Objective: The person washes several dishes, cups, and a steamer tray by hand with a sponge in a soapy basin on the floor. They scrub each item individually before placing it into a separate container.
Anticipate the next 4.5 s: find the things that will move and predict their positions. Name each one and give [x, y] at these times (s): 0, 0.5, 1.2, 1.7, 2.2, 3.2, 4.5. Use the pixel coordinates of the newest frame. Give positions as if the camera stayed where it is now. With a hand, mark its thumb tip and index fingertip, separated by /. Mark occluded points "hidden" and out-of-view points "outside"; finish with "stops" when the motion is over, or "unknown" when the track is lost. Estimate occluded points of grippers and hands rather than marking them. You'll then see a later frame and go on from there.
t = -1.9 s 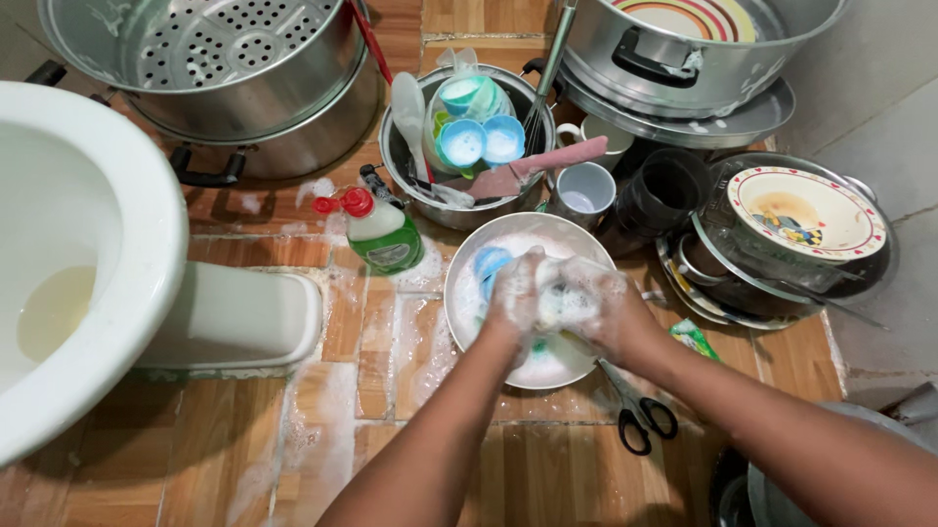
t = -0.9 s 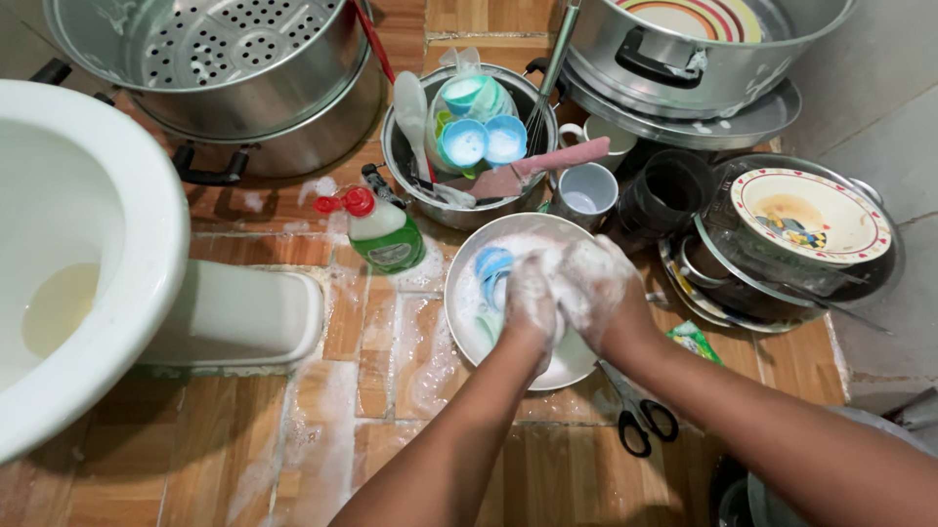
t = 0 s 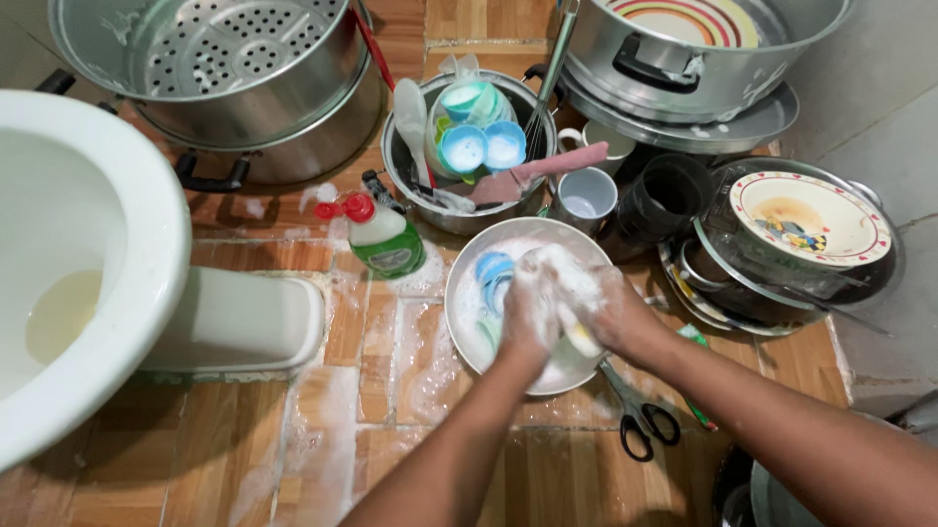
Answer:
yellow soapy sponge: [577, 325] [558, 244] [549, 247] [549, 279] [519, 268] [539, 255] [555, 245]
pale green silicone cup: hidden hidden hidden [553, 237] [511, 255] hidden [490, 252]
left hand: [552, 271]/[549, 267] [533, 256]/[528, 251] [539, 238]/[549, 228] [518, 233]/[527, 231] [495, 229]/[511, 238] [511, 228]/[526, 236] [481, 246]/[490, 239]
right hand: [571, 299]/[580, 276] [562, 245]/[561, 229] [548, 247]/[544, 219] [536, 254]/[564, 224] [509, 265]/[510, 228] [528, 264]/[537, 246] [564, 231]/[558, 224]

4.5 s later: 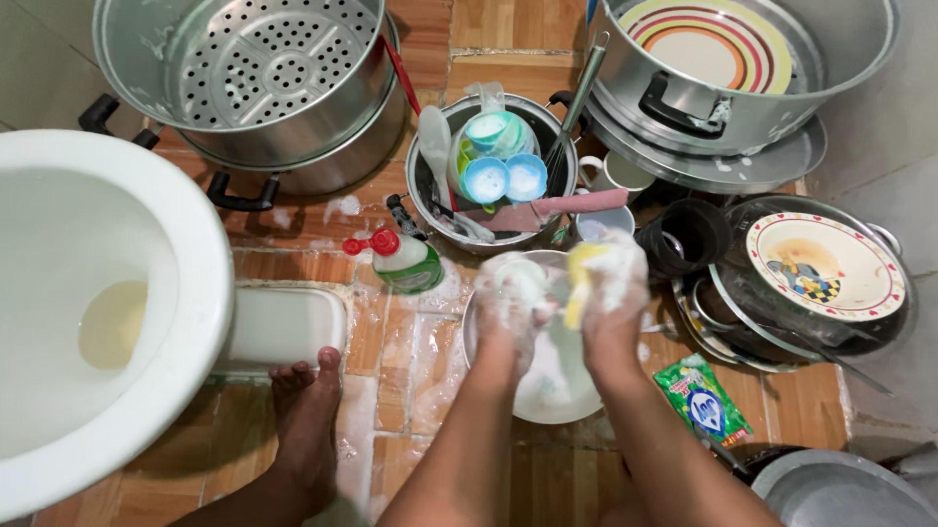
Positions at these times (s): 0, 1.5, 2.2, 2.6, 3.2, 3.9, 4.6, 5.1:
yellow soapy sponge: [583, 281] [564, 309] [586, 281] [521, 316] [550, 285] [544, 296] [535, 269] [575, 276]
pale green silicone cup: [517, 278] [483, 172] stops
pale green silicone cup: hidden hidden [542, 314] hidden hidden hidden hidden [498, 242]
left hand: [509, 272]/[517, 264] [522, 294]/[521, 295] [542, 275]/[541, 275] [523, 268]/[544, 268] [543, 287]/[529, 279] [513, 270]/[523, 269] [513, 267]/[523, 266] [503, 246]/[499, 244]
right hand: [594, 268]/[587, 259] [583, 316]/[587, 320] [567, 294]/[576, 275] [533, 323]/[538, 291] [545, 300]/[550, 282] [538, 309]/[557, 280] [518, 279]/[529, 248] [568, 257]/[565, 252]

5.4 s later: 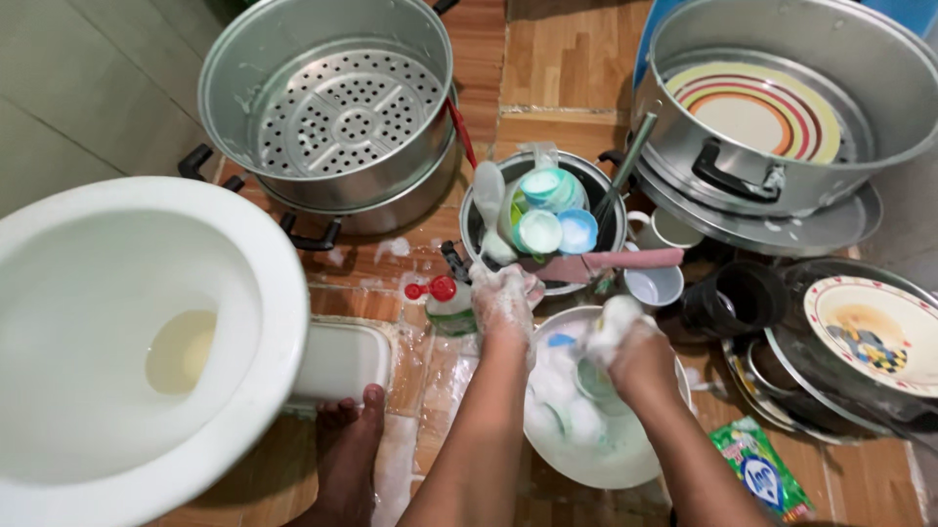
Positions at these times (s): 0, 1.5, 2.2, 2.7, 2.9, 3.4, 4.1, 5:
yellow soapy sponge: [611, 325] [622, 363] [629, 358] [567, 384] [595, 366] [610, 339] [590, 373] [604, 302]
pale green silicone cup: [594, 378] [581, 366] [584, 360] [564, 335] hidden hidden hidden [566, 306]
left hand: [516, 268]/[506, 259] [577, 345]/[579, 338] [570, 342]/[578, 336] [549, 306]/[569, 314] [581, 311]/[578, 321] [593, 326]/[584, 306] [557, 319]/[572, 325] [569, 325]/[560, 321]
right hand: [577, 344]/[603, 329] [591, 369]/[598, 340] [603, 350]/[614, 324] [584, 359]/[598, 316] [597, 352]/[602, 329] [597, 352]/[608, 348] [576, 355]/[582, 338] [591, 286]/[588, 287]

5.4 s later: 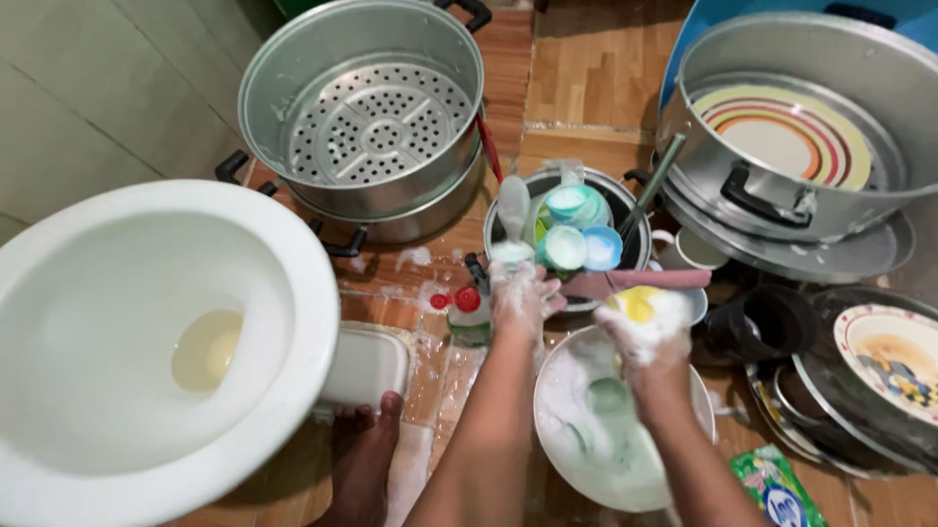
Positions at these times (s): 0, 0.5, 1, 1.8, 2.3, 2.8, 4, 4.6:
yellow soapy sponge: [638, 309] [575, 343] [609, 336] [600, 345] [587, 360] [592, 380] [586, 346] [588, 356]
pale green silicone cup: [511, 255] [483, 236] stops
pale green silicone cup: [608, 398] [598, 382] [587, 365] [573, 319] hidden hidden [483, 229] [483, 229]
left hand: [526, 265]/[521, 259] [548, 330]/[544, 336] [574, 332]/[571, 330] [581, 301]/[573, 310] [579, 313]/[581, 312] [572, 309]/[573, 321] [506, 261]/[495, 245] [573, 321]/[572, 324]
right hand: [608, 314]/[626, 302] [558, 362]/[601, 320] [595, 352]/[598, 338] [583, 350]/[579, 333] [581, 346]/[581, 330] [581, 358]/[581, 353] [586, 367]/[602, 349] [579, 375]/[595, 338]

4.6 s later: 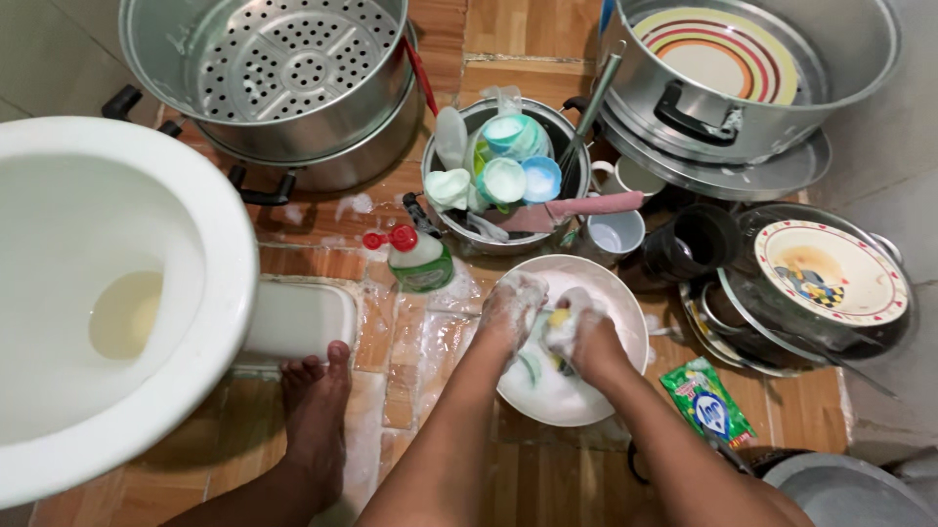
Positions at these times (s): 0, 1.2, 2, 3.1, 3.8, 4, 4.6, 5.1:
yellow soapy sponge: [560, 321] [542, 310] [565, 329] [552, 302] [541, 265] [553, 265] [545, 319] [575, 309]
pale green silicone cup: [538, 325] [523, 301] hidden hidden [479, 201] [448, 174] stops
left hand: [544, 286]/[544, 291] [529, 273]/[545, 281] [559, 280]/[540, 281] [548, 290]/[551, 291] [486, 224]/[482, 223] [473, 208]/[481, 215] [529, 280]/[532, 289] [539, 286]/[537, 289]
right hand: [551, 340]/[566, 303] [547, 317]/[541, 300] [563, 308]/[564, 293] [532, 290]/[546, 265] [546, 233]/[544, 224] [537, 270]/[540, 253] [563, 324]/[564, 310] [561, 318]/[580, 305]

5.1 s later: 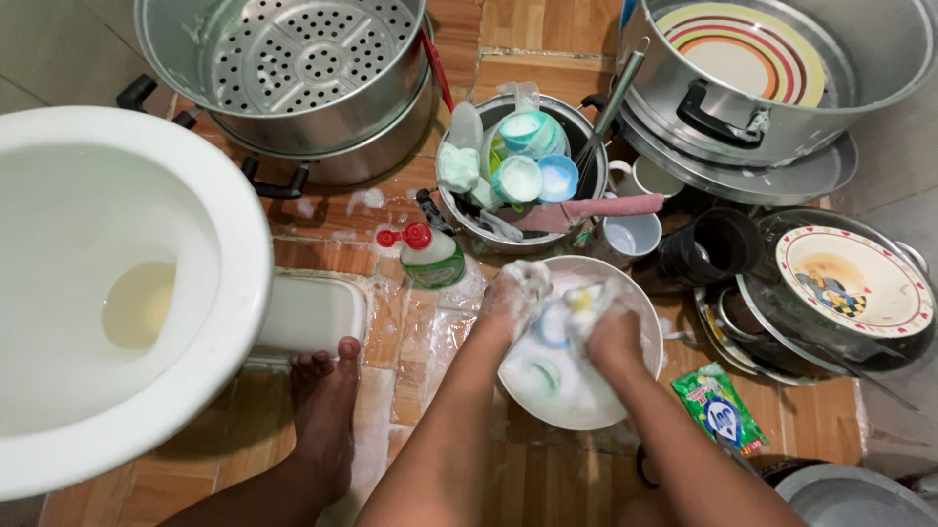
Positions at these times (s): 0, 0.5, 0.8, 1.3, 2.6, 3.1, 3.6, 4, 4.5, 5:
yellow soapy sponge: [583, 305] [602, 282] [591, 285] [572, 299] [601, 317] [615, 292] [615, 312] [593, 308] [588, 316] [592, 296]
blue silicone cup: [553, 324] [566, 305] [563, 323] hidden hidden hidden hidden hidden [583, 258] [529, 192]
left hand: [549, 281]/[545, 284] [560, 264]/[558, 267] [563, 268]/[566, 268] [562, 266]/[559, 271] [564, 272]/[567, 284] [615, 231]/[627, 258] [615, 287]/[616, 280] [586, 261]/[588, 268] [584, 256]/[592, 263] [544, 195]/[549, 192]
right hand: [569, 313]/[589, 301] [584, 289]/[611, 264] [572, 292]/[599, 263] [556, 308]/[554, 290] [587, 292]/[596, 269] [605, 268]/[603, 242] [608, 310]/[612, 289] [577, 307]/[587, 284] [608, 286]/[612, 260] [606, 254]/[601, 256]

